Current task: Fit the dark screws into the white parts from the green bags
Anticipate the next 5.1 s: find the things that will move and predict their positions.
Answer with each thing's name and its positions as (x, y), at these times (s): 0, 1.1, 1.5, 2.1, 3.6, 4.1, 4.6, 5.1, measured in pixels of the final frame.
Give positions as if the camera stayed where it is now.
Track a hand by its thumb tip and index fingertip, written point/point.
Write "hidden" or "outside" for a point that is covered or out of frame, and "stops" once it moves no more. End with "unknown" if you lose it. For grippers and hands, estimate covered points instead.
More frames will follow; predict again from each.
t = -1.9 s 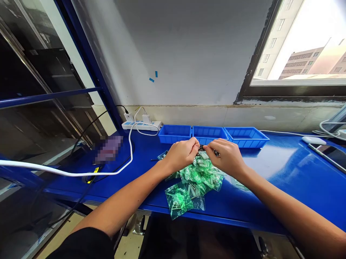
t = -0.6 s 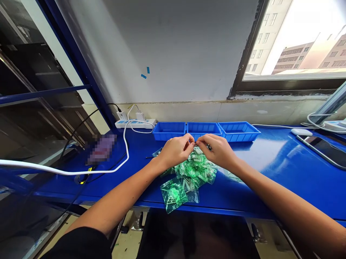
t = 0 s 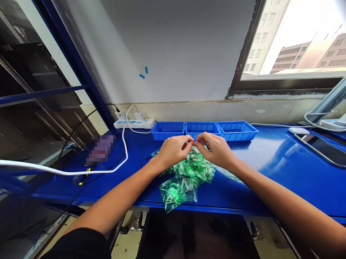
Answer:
small bunch of dark screws: (203, 145) (204, 145) (201, 143) (214, 134) (215, 132) (214, 134) (215, 133) (218, 133)
right hand: (196, 142)/(196, 144) (200, 142)/(194, 144) (199, 140)/(197, 143) (212, 132)/(209, 133) (210, 130)/(209, 128) (208, 132)/(206, 131) (209, 132)/(207, 133) (212, 131)/(210, 133)

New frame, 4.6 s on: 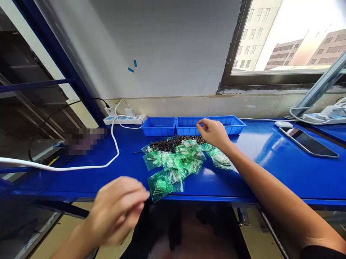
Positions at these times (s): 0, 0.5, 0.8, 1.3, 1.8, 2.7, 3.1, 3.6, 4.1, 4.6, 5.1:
small bunch of dark screws: (204, 127) (207, 127) (199, 131) (189, 137) (192, 137) (186, 137) (195, 137) (185, 144) (184, 142) stops
left hand: (128, 201)/(144, 197) (169, 140)/(173, 139) (169, 135)/(172, 133) (177, 134)/(180, 130) (183, 138)/(185, 135) (184, 140)/(184, 137) (172, 145)/(178, 143) (177, 158)/(176, 157) (170, 147)/(170, 149) (173, 149)/(176, 147) (176, 143)/(175, 145)
right hand: (198, 126)/(196, 127) (201, 125)/(199, 127) (193, 130)/(191, 131) (183, 139)/(181, 134) (186, 137)/(185, 140) (182, 135)/(178, 140) (186, 134)/(181, 134) (183, 147)/(180, 145) (182, 147)/(178, 142) (183, 143)/(182, 146) (181, 145)/(180, 145)

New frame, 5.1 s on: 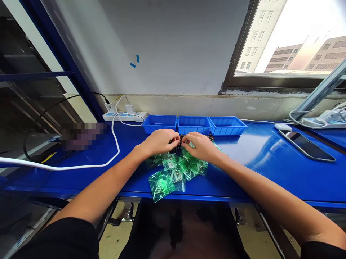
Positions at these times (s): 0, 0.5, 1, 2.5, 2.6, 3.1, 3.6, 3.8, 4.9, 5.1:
left hand: (178, 142)/(177, 144) (179, 141)/(178, 144) (177, 142)/(180, 142) (179, 141)/(181, 140) (179, 141)/(180, 140) stops

